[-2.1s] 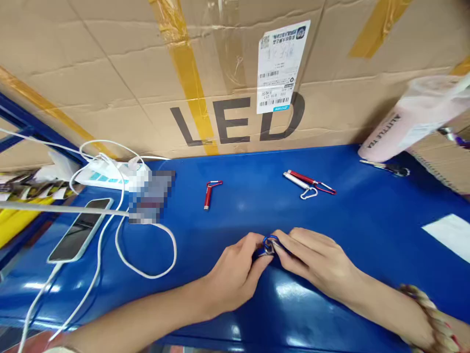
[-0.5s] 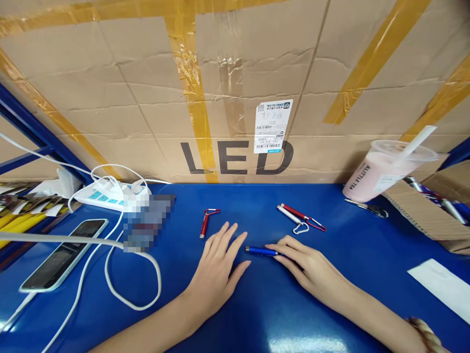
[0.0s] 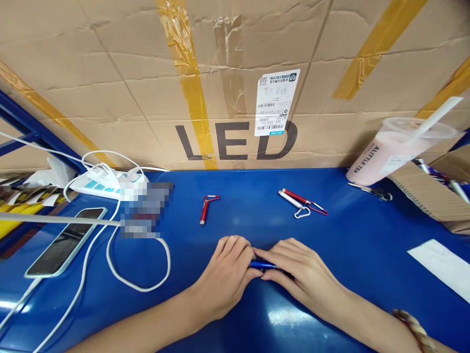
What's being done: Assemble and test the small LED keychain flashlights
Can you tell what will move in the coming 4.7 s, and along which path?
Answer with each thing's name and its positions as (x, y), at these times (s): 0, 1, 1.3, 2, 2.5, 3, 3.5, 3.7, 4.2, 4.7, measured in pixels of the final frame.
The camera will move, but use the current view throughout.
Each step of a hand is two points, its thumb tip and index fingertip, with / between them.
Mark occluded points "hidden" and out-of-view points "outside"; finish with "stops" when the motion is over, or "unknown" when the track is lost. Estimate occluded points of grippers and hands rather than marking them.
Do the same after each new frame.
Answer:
blue keychain flashlight: (261, 265) (272, 253) stops
left hand: (258, 261)/(258, 268) (233, 232)/(247, 225) (234, 233)/(248, 224) (237, 231)/(251, 228) (237, 233)/(252, 229) stops
right hand: (261, 272)/(251, 255) (265, 258)/(256, 252) (266, 257)/(256, 246) (267, 254)/(258, 253) (268, 252)/(256, 249) (267, 255)/(257, 253) (268, 251)/(257, 248) stops

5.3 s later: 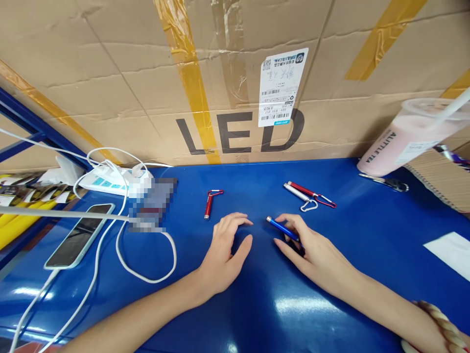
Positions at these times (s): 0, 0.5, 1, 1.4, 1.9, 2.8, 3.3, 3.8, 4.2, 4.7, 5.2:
blue keychain flashlight: (281, 228) (280, 200) (287, 196) stops
red keychain flashlight: (209, 206) (205, 201) (244, 223) (262, 243) (263, 259) (266, 252) (270, 254) (279, 247) (276, 243) (277, 241) (277, 238)
red carabiner clip: (217, 192) (215, 193) (236, 206) (263, 225) (272, 236) hidden hidden hidden hidden hidden hidden
left hand: (249, 233)/(254, 226) (239, 224)/(230, 204) (264, 261)/(267, 241) (275, 285)/(273, 276) (259, 263)/(254, 259) (257, 252)/(257, 258) (263, 256)/(263, 254) (243, 228)/(248, 228) (231, 227)/(247, 226) (233, 225)/(248, 227) (236, 227)/(249, 228)
right hand: (279, 239)/(275, 223) (293, 217)/(285, 210) (289, 220)/(279, 206) (277, 248)/(259, 237) (276, 256)/(272, 254) (275, 252)/(269, 242) (271, 254)/(256, 244) (276, 249)/(265, 248) (274, 247)/(265, 245) (275, 245)/(265, 242) (277, 241)/(264, 236)

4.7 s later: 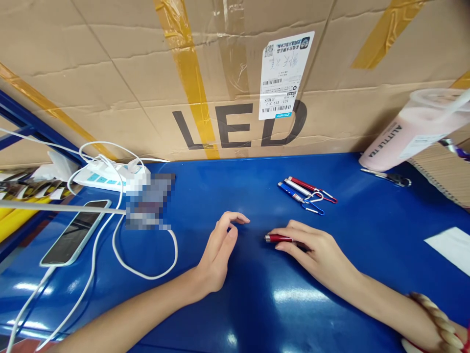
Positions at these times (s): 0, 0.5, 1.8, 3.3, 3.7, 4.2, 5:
blue keychain flashlight: (290, 192) (290, 192) (265, 215) (215, 208) stops
red keychain flashlight: (278, 238) (278, 235) (267, 222) (257, 248) (252, 233) (250, 236) (255, 243)
red keychain flashlight: (302, 184) (302, 184) (267, 201) (212, 198) stops
silver keychain flashlight: (297, 187) (297, 187) (271, 208) (216, 201) stops
red carabiner clip: hidden hidden hidden (273, 240) (267, 233) (265, 238) (267, 237)
left hand: (233, 222)/(248, 223) (236, 224)/(249, 224) (250, 232)/(256, 228) (266, 258)/(266, 236) (251, 236)/(264, 222) (255, 235)/(254, 245) (261, 243)/(262, 247)
right hand: (276, 242)/(265, 238) (278, 237)/(264, 232) (282, 223)/(264, 208) (274, 233)/(272, 236) (273, 237)/(262, 229) (271, 243)/(255, 228) (273, 241)/(257, 229)

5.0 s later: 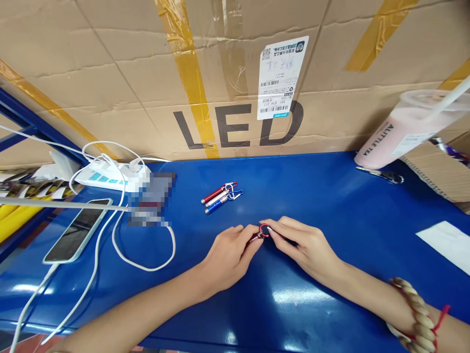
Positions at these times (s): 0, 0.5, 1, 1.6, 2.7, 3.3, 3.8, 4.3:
red keychain flashlight: (254, 237) (254, 241) (254, 242) (252, 248) (250, 244) (259, 251) (246, 233) (245, 228)
red carabiner clip: (266, 230) (263, 228) (263, 227) (262, 229) (284, 201) (280, 197) stops
silver flashlight end cap: hidden hidden hidden hidden (261, 235) (267, 249) (274, 226) (273, 224)
left hand: (260, 237)/(261, 241) (261, 242)/(255, 245) (263, 246)/(259, 242) (264, 249)/(263, 243) (262, 242)/(253, 244) (267, 254)/(263, 257) (259, 232)/(254, 229) (248, 228)/(249, 223)
right hand: (271, 235)/(256, 224) (270, 231)/(255, 221) (271, 231)/(257, 221) (271, 234)/(257, 230) (287, 209)/(280, 197) (268, 242)/(267, 250) (278, 226)/(274, 227) (276, 227)/(270, 228)

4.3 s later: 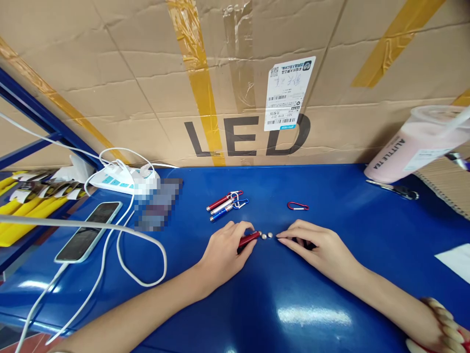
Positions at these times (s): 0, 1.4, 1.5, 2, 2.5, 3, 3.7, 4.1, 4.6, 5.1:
red keychain flashlight: (250, 238) (254, 234) (255, 234) (259, 229) (259, 229) (259, 229) (259, 229) (259, 229) hidden hidden
left hand: (253, 239)/(254, 233) (251, 239)/(259, 236) (251, 238)/(259, 231) (260, 255)/(272, 223) unknown
right hand: (282, 240)/(275, 240) (290, 232)/(278, 214) (290, 233)/(279, 213) (289, 253)/(272, 228) (289, 253)/(272, 229) (290, 250)/(275, 231) (290, 249)/(274, 228) (290, 249)/(274, 229) (288, 250)/(273, 233) (289, 249)/(273, 232)

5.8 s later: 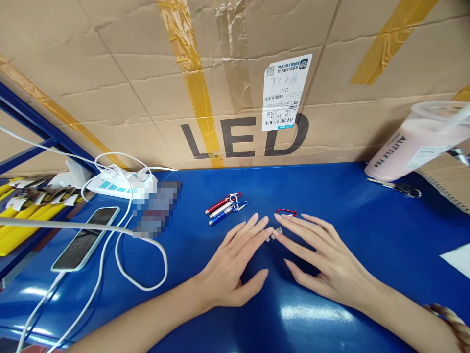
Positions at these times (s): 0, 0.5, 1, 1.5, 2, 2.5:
red keychain flashlight: hidden hidden hidden (256, 237) (260, 230) (262, 221)
left hand: (262, 267)/(274, 231) (263, 267)/(274, 230) (262, 269)/(272, 246) (254, 251)/(256, 257) (255, 249)/(263, 241) (255, 253)/(265, 230)
right hand: (289, 253)/(272, 236) (287, 255)/(271, 237) (286, 264)/(267, 252) (295, 254)/(276, 248) stops

